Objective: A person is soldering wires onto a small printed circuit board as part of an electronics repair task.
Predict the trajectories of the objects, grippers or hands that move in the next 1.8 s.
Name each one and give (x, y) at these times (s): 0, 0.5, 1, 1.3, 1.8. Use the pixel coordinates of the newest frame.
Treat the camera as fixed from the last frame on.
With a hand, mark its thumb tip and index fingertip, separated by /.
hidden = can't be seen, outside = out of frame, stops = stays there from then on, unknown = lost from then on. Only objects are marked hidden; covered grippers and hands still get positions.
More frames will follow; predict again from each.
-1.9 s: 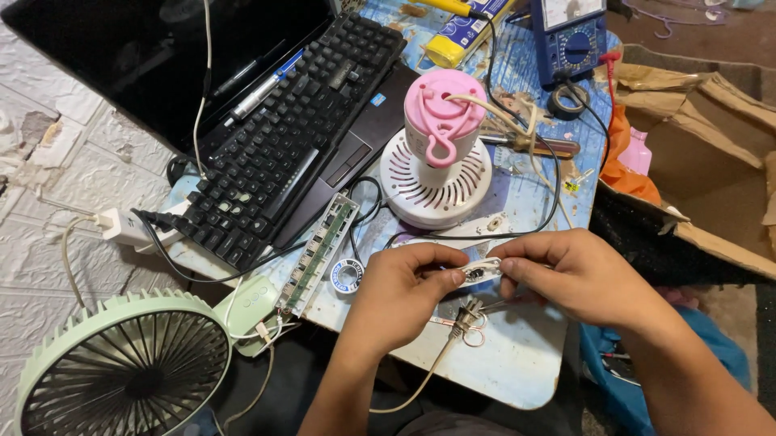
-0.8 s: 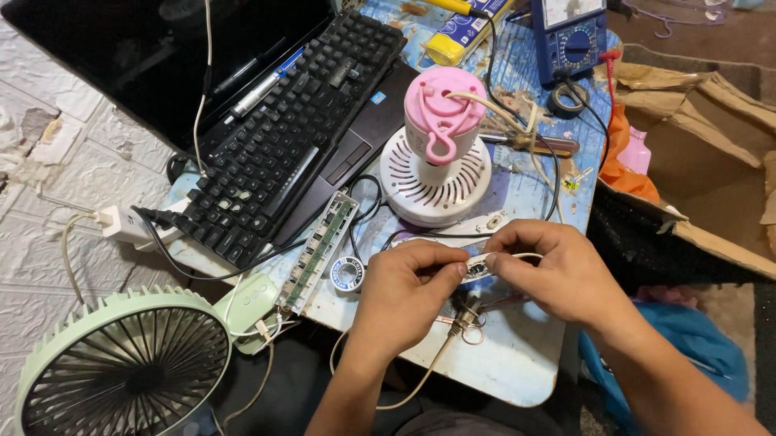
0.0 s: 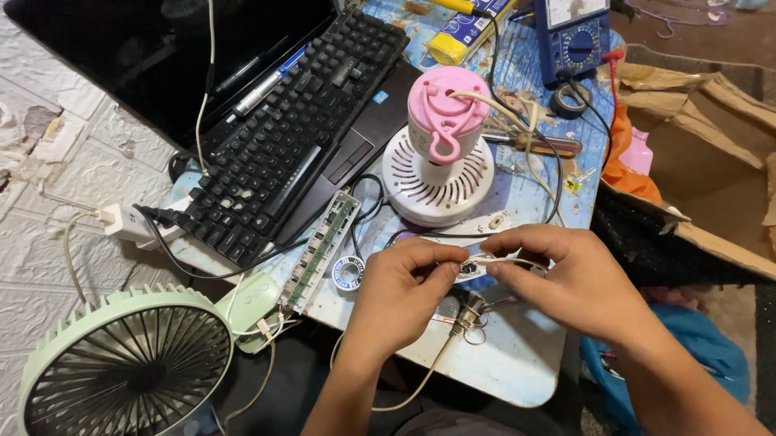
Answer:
left hand: (455, 265)/(468, 255) (450, 273)/(467, 261) (440, 302)/(444, 282) (444, 349)/(438, 337) (425, 343)/(423, 348)
right hand: (493, 268)/(484, 251) (501, 270)/(494, 263) (498, 286)/(497, 257) (509, 287)/(506, 256) (589, 224)/(595, 228)

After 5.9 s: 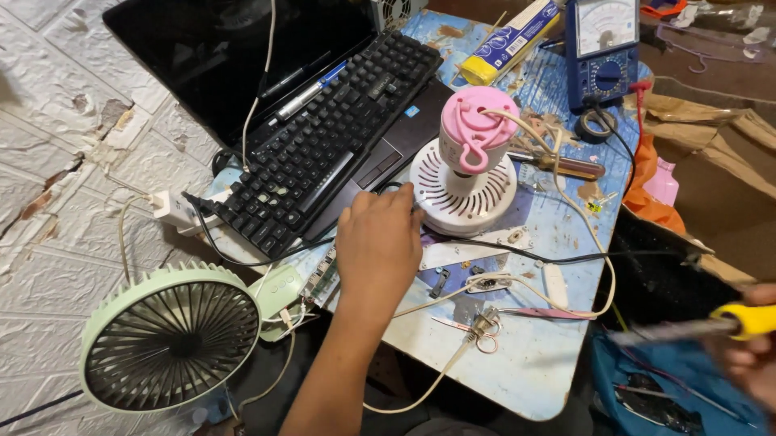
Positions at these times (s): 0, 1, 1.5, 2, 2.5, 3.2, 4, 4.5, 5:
yellow-handled soldering iron: (731, 322) (617, 348) (623, 328) (616, 315) (622, 319) (606, 333) stops
left hand: (416, 215)/(408, 200) (431, 248)/(446, 244) (454, 270)/(463, 267) (460, 279)/(462, 271) (470, 287)/(466, 290) (469, 285)/(468, 286) stops
right hand: (768, 307)/(733, 295) (643, 356)/(620, 340) (658, 327)/(630, 323) (632, 322)/(628, 313) (648, 324)/(635, 316) (612, 340)/(621, 325) (609, 339)/(617, 325) stops

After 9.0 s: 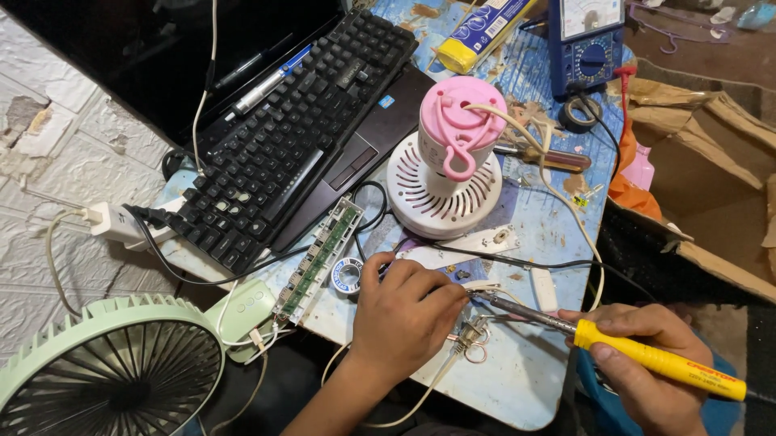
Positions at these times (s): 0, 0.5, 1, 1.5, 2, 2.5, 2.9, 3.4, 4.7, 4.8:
left hand: (461, 297)/(460, 295) (462, 300)/(460, 299) (461, 297)/(462, 298) (463, 296)/(462, 296) (466, 295)/(460, 295) (466, 296)/(463, 296) (466, 297)/(462, 295) (461, 295)/(456, 296) (466, 311)/(466, 306) (466, 312)/(465, 306)
right hand: (596, 344)/(606, 330) (596, 343)/(604, 326) (600, 346)/(609, 332) (598, 349)/(608, 331) (598, 349)/(607, 330) (598, 349)/(607, 330) (597, 351)/(606, 330) (597, 348)/(608, 326) (615, 350)/(613, 327) (612, 341)/(609, 320)

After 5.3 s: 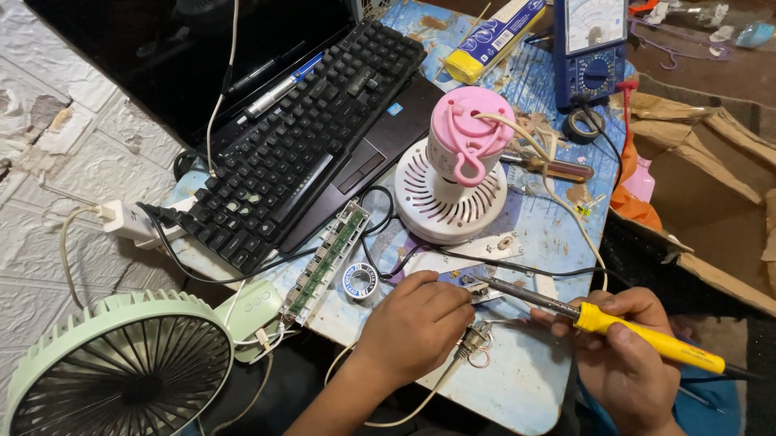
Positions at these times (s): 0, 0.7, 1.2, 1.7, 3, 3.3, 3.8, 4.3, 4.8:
yellow-handled soldering iron: (594, 319) (583, 303) (602, 294) (577, 275) (569, 283) (633, 325) (619, 352) (606, 344) (608, 327)
right hand: (613, 327)/(603, 311) (602, 311)/(593, 297) (627, 309)/(617, 287) (523, 315)/(548, 302) (553, 304)/(550, 293) (664, 352)/(645, 301) (650, 354)/(613, 331) (625, 345)/(591, 321) (620, 317)/(590, 307)

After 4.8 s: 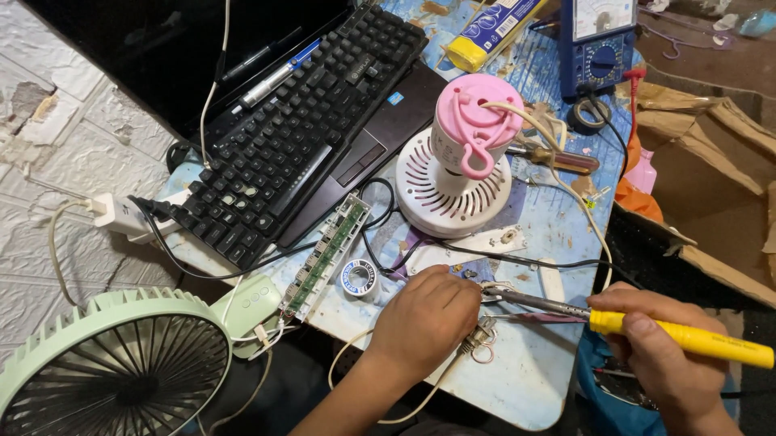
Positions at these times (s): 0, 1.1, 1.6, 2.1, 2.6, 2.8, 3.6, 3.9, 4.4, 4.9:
yellow-handled soldering iron: (614, 322) (616, 296) (611, 294) (611, 294) (609, 293) (609, 293) (608, 296) (630, 289) (612, 292) (612, 295)
left hand: (462, 300)/(466, 314) (469, 295)/(472, 303) (469, 296)/(471, 302) (468, 294)/(472, 299) (471, 294)/(471, 301) stops
right hand: (627, 313)/(594, 302) (629, 280)/(600, 277) (623, 278)/(592, 278) (622, 277)/(592, 277) (620, 277)/(590, 277) (619, 278)/(590, 276) (615, 284)/(587, 282) (646, 276)/(615, 268) (621, 279)/(593, 278) (620, 281)/(593, 280)

